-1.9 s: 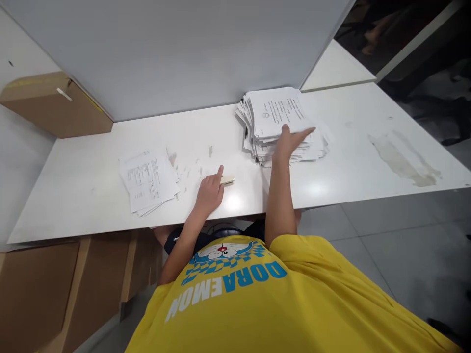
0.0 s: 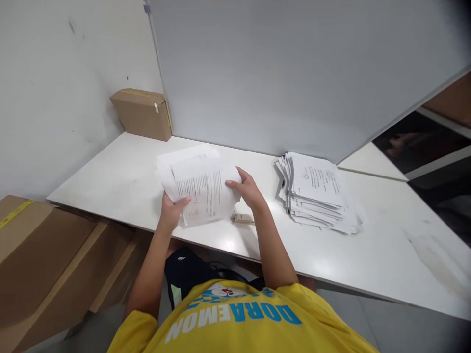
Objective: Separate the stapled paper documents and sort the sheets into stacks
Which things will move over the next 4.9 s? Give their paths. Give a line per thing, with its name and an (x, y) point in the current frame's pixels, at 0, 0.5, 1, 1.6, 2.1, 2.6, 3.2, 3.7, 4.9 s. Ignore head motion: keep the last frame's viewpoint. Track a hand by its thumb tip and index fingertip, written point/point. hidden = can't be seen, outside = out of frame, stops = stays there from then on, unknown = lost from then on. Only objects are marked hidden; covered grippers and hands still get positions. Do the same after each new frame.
thick bundle of printed sheets: (199, 185) (251, 230) (248, 267) (267, 273) (269, 226) (270, 217) (304, 225) (318, 250) (309, 241)
left hand: (190, 195)/(180, 177) (224, 211)/(235, 205) (208, 187)/(222, 173) (211, 225)/(228, 213) (251, 212)/(250, 203) (257, 218)/(250, 201) (292, 214)/(286, 202) (288, 228)/(298, 215) (265, 219)/(276, 218)
right hand: (223, 179)/(222, 170) (277, 210)/(273, 192) (267, 241)/(254, 232) (278, 240)/(269, 229) (285, 207)/(279, 190) (291, 208)/(303, 181) (317, 243)/(303, 223) (324, 259)/(328, 245) (305, 245)/(312, 238)

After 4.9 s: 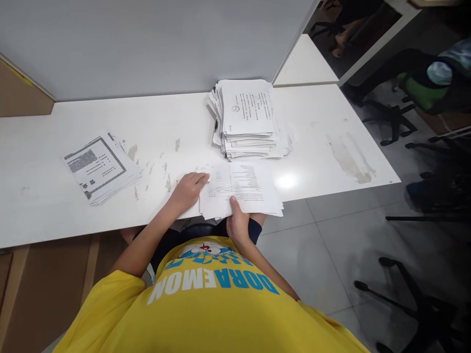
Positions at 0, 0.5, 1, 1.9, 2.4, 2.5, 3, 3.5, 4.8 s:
cream stapler: hidden hidden (210, 191) (199, 195) (199, 195) (199, 195) (199, 195) (199, 195) (207, 187)
thick bundle of printed sheets: (240, 189) (333, 150) (252, 105) (246, 105) stops
bordered certificate copy with dark text block: (94, 168) (94, 168) (94, 168) (91, 171) (110, 191) (111, 194) (123, 199) (120, 185) (144, 227)
left hand: (199, 183)/(211, 177) (206, 193)/(218, 186) (206, 192)/(215, 186) (128, 183)/(109, 169) (114, 210)/(95, 198) (117, 211)/(101, 200) (107, 213)/(80, 200) (82, 210)/(68, 200) (139, 222)/(141, 202)
right hand: (233, 196)/(245, 184) (272, 183)/(291, 168) (260, 98)/(266, 85) (206, 183)/(194, 177) (137, 199)/(139, 183) (137, 195)/(139, 181) (147, 193)/(150, 173) (152, 177)/(155, 178) (207, 196)/(208, 180)

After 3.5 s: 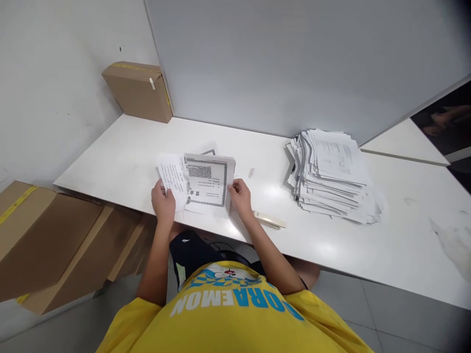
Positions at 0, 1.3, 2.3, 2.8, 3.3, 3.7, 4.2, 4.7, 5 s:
cream stapler: (269, 221) (276, 214) (266, 215) (263, 219) (260, 213) (255, 207) (255, 204) (263, 195) (282, 206)
bordered certificate copy with dark text block: (208, 182) (216, 226) (230, 228) (230, 229) (216, 216) (292, 130) (349, 145) (343, 153) (343, 153)
bordered license copy with round emblem: (206, 152) (206, 152) (206, 152) (206, 152) (206, 152) (206, 152) (206, 152) (206, 173) (212, 188)
left hand: (168, 190)/(162, 178) (214, 219)/(211, 203) (224, 215)/(232, 200) (225, 215)/(232, 201) (209, 200)/(210, 183) (272, 139)/(267, 121) (322, 146)/(316, 128) (197, 169)/(185, 154) (201, 182)/(189, 170)
right hand: (230, 186)/(231, 187) (274, 223)/(278, 209) (270, 218)/(257, 216) (268, 220)/(256, 220) (268, 218)/(257, 209) (263, 212)/(256, 201) (262, 208)/(256, 198) (271, 204)/(267, 192) (256, 205)/(256, 192)

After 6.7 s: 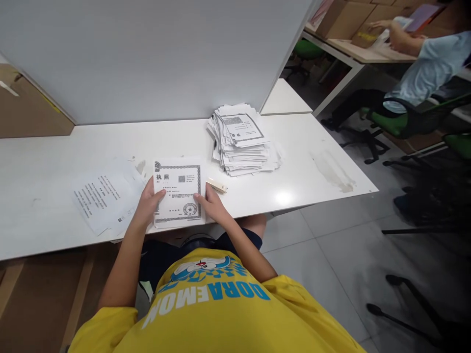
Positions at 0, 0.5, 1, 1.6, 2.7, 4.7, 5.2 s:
cream stapler: (216, 185) (211, 182) (213, 181) (214, 180) (213, 181) (213, 170) (211, 177)
bordered license copy with round emblem: (177, 193) (168, 197) (173, 197) (179, 196) (183, 196) hidden (267, 113)
left hand: (166, 187)/(158, 170) (161, 185)/(166, 174) (172, 179)/(177, 171) (178, 181)/(189, 178) (184, 180)/(191, 176) unknown
right hand: (197, 192)/(197, 179) (223, 184)/(212, 179) (224, 182)/(213, 178) (225, 182)/(215, 177) (224, 182)/(213, 180) (218, 172)/(211, 170) (213, 180)/(208, 177)

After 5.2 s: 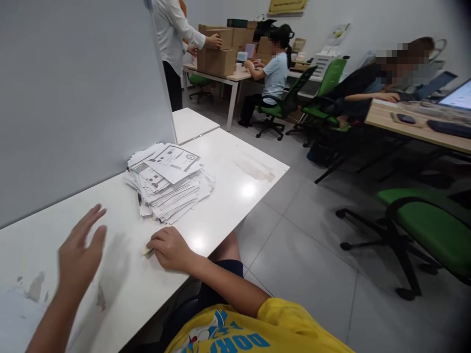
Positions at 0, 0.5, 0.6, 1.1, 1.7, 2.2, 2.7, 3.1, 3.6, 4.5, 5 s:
cream stapler: (149, 250) (160, 249) stops
bordered license copy with round emblem: (174, 162) (174, 165) (172, 166) (158, 171) (162, 174) stops
white sheet with bold text lines: outside outside outside outside outside (19, 345) (83, 312) (91, 294) (127, 275) outside outside
left hand: (102, 227)/(99, 207) outside outside outside outside outside outside outside (70, 352)/(86, 315) outside outside
right hand: (155, 250)/(147, 250) (181, 174)/(194, 164) (178, 174)/(190, 166) (166, 184)/(172, 171) (63, 341)/(58, 320) (60, 336)/(66, 314) (108, 312)/(113, 276) (113, 283)/(120, 282) (127, 276)/(138, 261) (95, 297)/(93, 295) outside

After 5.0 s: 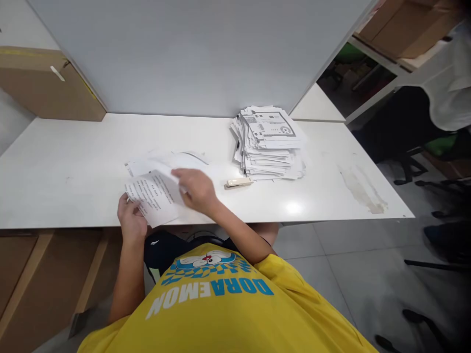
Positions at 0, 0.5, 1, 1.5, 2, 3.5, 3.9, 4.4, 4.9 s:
white sheet with bold text lines: (151, 196) (142, 191) hidden hidden hidden hidden hidden hidden hidden
printed form with dark stripe: (166, 180) (173, 190) (195, 179) (210, 181) (201, 199) (205, 200) (207, 197) (235, 109) (278, 120)
left hand: (140, 203)/(132, 194) (158, 192)/(153, 185) (175, 196)/(166, 184) (188, 186)/(182, 177) (190, 176)/(191, 166) (204, 183)/(207, 176) (204, 182)/(207, 173) (217, 112)/(216, 105) (258, 119)/(256, 107)
right hand: (179, 186)/(173, 187) (179, 197)/(183, 187) (212, 180)/(211, 174) (220, 187)/(218, 181) (242, 182)/(235, 177) (245, 188)/(232, 183) (243, 188)/(232, 183) (242, 186)/(236, 175) (240, 185)/(233, 176)

